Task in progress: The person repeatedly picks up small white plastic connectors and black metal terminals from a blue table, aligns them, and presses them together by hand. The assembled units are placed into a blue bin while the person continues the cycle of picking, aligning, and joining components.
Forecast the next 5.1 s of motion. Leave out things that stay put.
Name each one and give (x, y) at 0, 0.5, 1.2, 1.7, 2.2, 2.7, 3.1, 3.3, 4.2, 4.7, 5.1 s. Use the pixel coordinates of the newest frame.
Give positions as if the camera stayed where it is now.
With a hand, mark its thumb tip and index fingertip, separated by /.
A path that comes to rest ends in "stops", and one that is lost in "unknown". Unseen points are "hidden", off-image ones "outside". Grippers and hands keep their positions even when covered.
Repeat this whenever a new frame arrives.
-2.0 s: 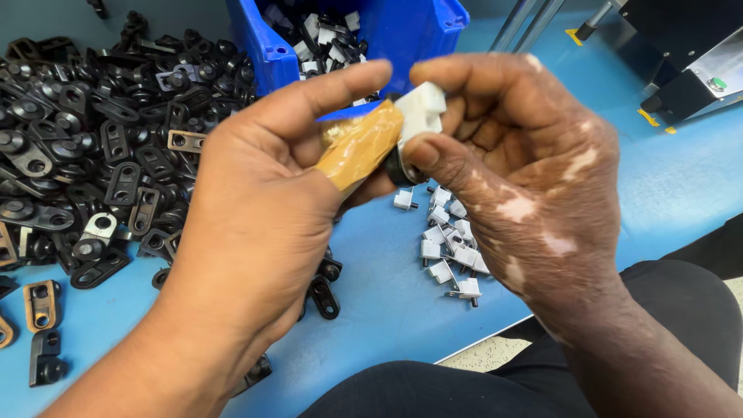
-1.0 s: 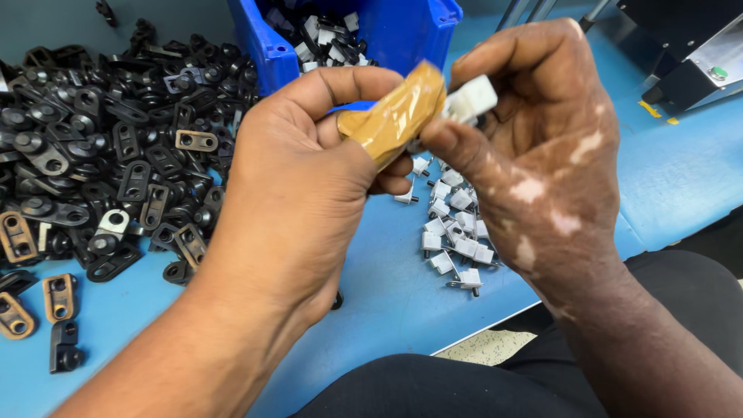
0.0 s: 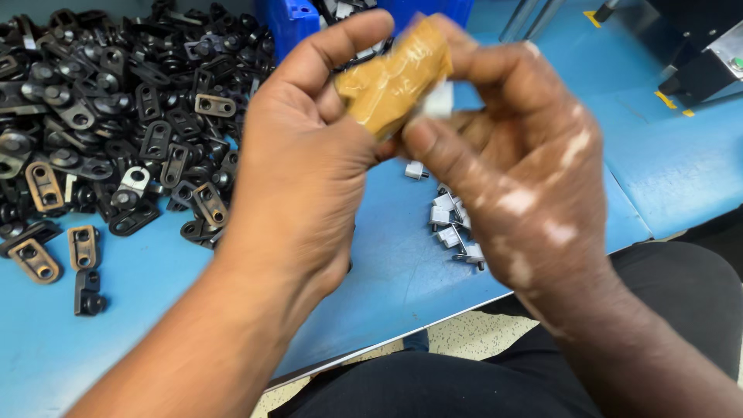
white plastic connector: (438, 100) (421, 144) (409, 39) hidden hidden hidden hidden hidden hidden hidden hidden
black metal terminal: (431, 92) (426, 112) (407, 15) hidden hidden hidden hidden hidden hidden hidden hidden
white plastic connector: (414, 170) (414, 170) (414, 170) (420, 166) (452, 123) (468, 103) (466, 55) (462, 79) (517, 31) (512, 64) (443, 95)
black metal terminal: hidden hidden hidden hidden (412, 144) (439, 108) (444, 106) (434, 113) (453, 75) (427, 90) (408, 101)
left hand: (414, 97)/(398, 6) (380, 117)/(400, 57) (358, 173)/(365, 158) (379, 163)/(396, 150) (391, 135)/(414, 142) (413, 94)/(435, 111) (418, 110)/(438, 45) (410, 111)/(425, 69) (426, 57)/(428, 12) (423, 73)/(420, 42) (401, 68)/(400, 4)
right hand: (420, 135)/(438, 88) (399, 187)/(458, 142) (473, 118)/(487, 65) (417, 184)/(416, 156) (436, 153)/(448, 113) (470, 127)/(471, 90) (465, 100)/(472, 57) (448, 109)/(481, 55) (474, 62)/(496, 36) (461, 81)/(480, 63) (423, 116)/(457, 80)

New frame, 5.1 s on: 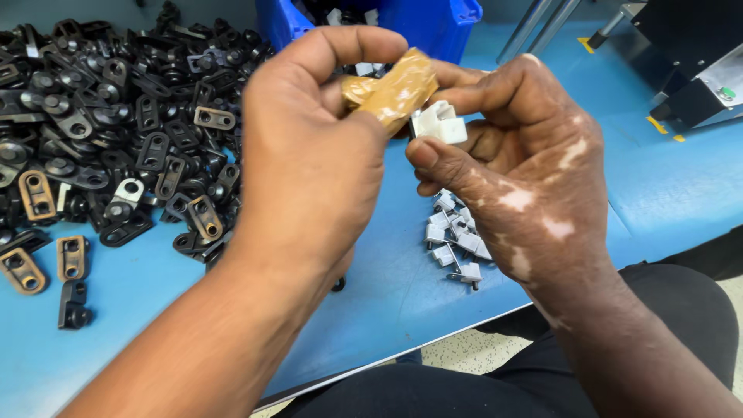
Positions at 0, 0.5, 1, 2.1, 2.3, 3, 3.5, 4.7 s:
white plastic connector: (440, 124) (438, 152) (425, 227) hidden hidden hidden hidden hidden
black metal terminal: (406, 125) (459, 106) (407, 224) hidden hidden hidden hidden hidden
white plastic connector: hidden hidden hidden (381, 186) (411, 225) (410, 211) (435, 160) (441, 120)
black metal terminal: hidden hidden hidden (353, 179) (359, 183) (352, 255) (403, 178) (406, 168)
left hand: (399, 94)/(400, 32) (416, 100)/(426, 79) (386, 192)/(392, 175) (335, 176)/(348, 169) (337, 169)/(352, 167) (354, 230)/(371, 222) (363, 180)/(388, 188) (397, 131)/(414, 112)
right hand: (421, 142)/(454, 107) (377, 187)/(456, 118) (382, 269)/(391, 216) (427, 169)/(427, 156) (414, 198)/(410, 182) (413, 221)/(401, 206) (438, 178)/(432, 145) (425, 156)/(455, 101)

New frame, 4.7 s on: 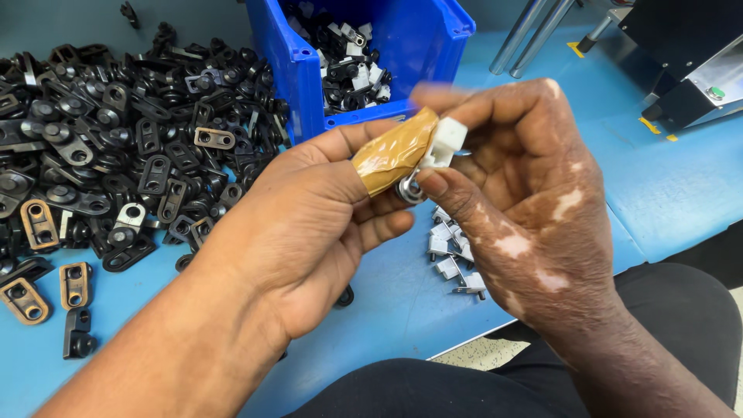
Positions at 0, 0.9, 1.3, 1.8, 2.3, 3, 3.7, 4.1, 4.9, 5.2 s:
white plastic connector: (446, 142) (522, 138) (481, 157) (445, 175) (459, 187) hidden hidden hidden hidden hidden
black metal terminal: (411, 187) (454, 136) (440, 147) (426, 157) (455, 150) hidden hidden hidden hidden hidden
white plastic connector: hidden hidden hidden hidden hidden hidden (366, 246) (364, 283) (405, 177) (403, 185)
black metal terminal: hidden hidden hidden hidden hidden hidden (355, 226) (324, 231) (366, 191) (375, 184)
left hand: (401, 151)/(416, 130) (421, 137)/(421, 109) (424, 145)/(405, 88) (399, 153)/(393, 94) (407, 197)/(402, 138) (300, 213)/(320, 184) (324, 210)/(334, 193) (294, 221)/(306, 205) (336, 188)/(366, 187) (352, 188)/(381, 189)
right hand: (431, 177)/(458, 122) (468, 154)/(485, 127) (455, 171)/(464, 139) (428, 191)/(457, 157) (423, 204)/(468, 159) (433, 177)/(441, 156) (402, 212)/(397, 199) (380, 283)/(384, 250) (403, 204)/(403, 165) (409, 203)/(399, 168)

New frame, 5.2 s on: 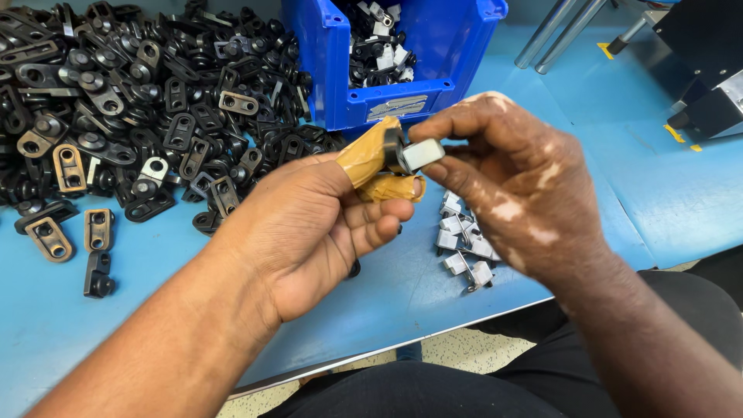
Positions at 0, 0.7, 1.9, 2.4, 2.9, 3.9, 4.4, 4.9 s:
white plastic connector: (423, 153) (462, 109) (504, 96) (481, 117) (436, 158) (435, 244) hidden hidden
black metal terminal: (395, 151) (431, 151) hidden (438, 99) (410, 163) (421, 247) hidden hidden
black metal terminal: (391, 220) (391, 220) (391, 220) (391, 220) (391, 220) (391, 220) (404, 195) (370, 180)
left hand: (371, 155)/(399, 160) (405, 127)/(413, 101) (449, 57)/(434, 32) (412, 97)/(412, 57) (410, 142)/(407, 104) (355, 167)/(372, 164) (392, 206)/(386, 191) (364, 208)/(372, 169)
right hand: (427, 170)/(421, 134) (445, 138)/(473, 89) (457, 101)/(474, 83) (449, 132)/(466, 112) (416, 162)/(455, 132) (407, 241)/(412, 203) (453, 267)/(460, 247) (445, 204)/(432, 182)

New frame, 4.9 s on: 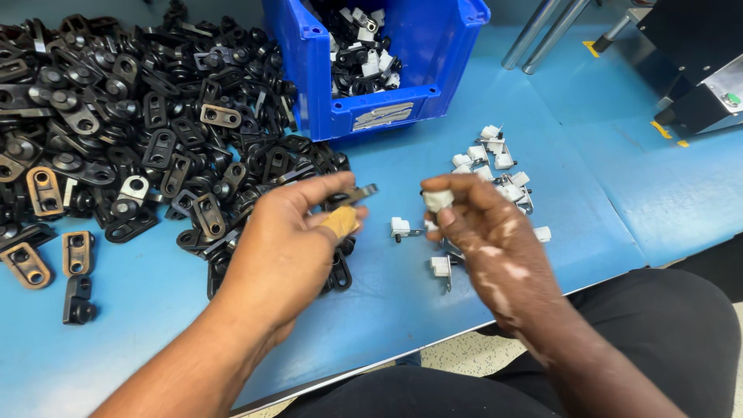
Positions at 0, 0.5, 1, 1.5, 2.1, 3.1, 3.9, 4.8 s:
black metal terminal: (355, 195) (400, 196) (399, 139) (434, 99) (454, 129) (436, 152) (370, 191) (428, 166)
white plastic connector: (438, 201) (431, 175) (434, 159) (471, 101) (493, 112) (510, 113) (422, 153) (440, 175)
left hand: (351, 222)/(358, 181) (382, 182)/(409, 182) (377, 150)/(405, 170) (433, 152)/(442, 76) (420, 124)/(432, 95) (413, 121)/(411, 97) (381, 134)/(384, 81) (399, 176)/(417, 111)
right hand: (433, 214)/(421, 192) (426, 191)/(430, 167) (441, 177)/(447, 141) (473, 126)/(474, 90) (490, 147)/(522, 107) (460, 129)/(478, 98) (407, 173)/(437, 141) (415, 209)/(473, 167)

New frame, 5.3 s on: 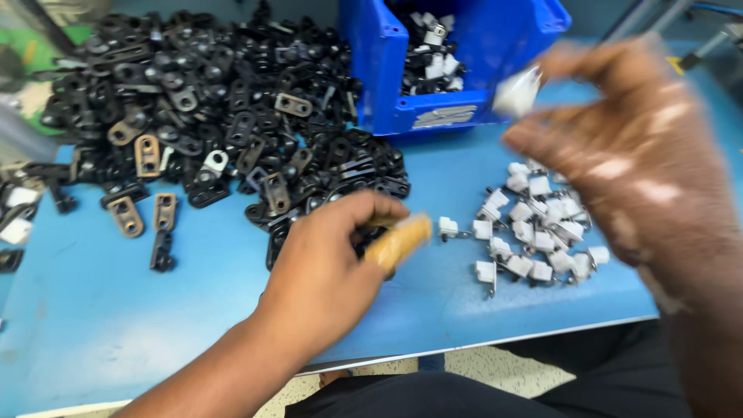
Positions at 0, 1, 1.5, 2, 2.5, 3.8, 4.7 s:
white plastic connector: (448, 228) (483, 208) (472, 180) (491, 150) (491, 142) (563, 73) (592, 88)
black metal terminal: hidden hidden (417, 190) (448, 175) (464, 146) (522, 79) (518, 116)
left hand: (415, 239)/(399, 217) (360, 188)/(373, 169) (404, 178)/(411, 150) (424, 176)/(451, 149) (445, 141)/(467, 154) (496, 133)/(494, 107) (490, 101)/(489, 65)
right hand: (521, 143)/(549, 78) (472, 227)/(470, 200) (470, 191)/(470, 161) (490, 174)/(502, 146) (498, 171)/(497, 132) (525, 126)/(576, 67) (548, 106)/(572, 90)

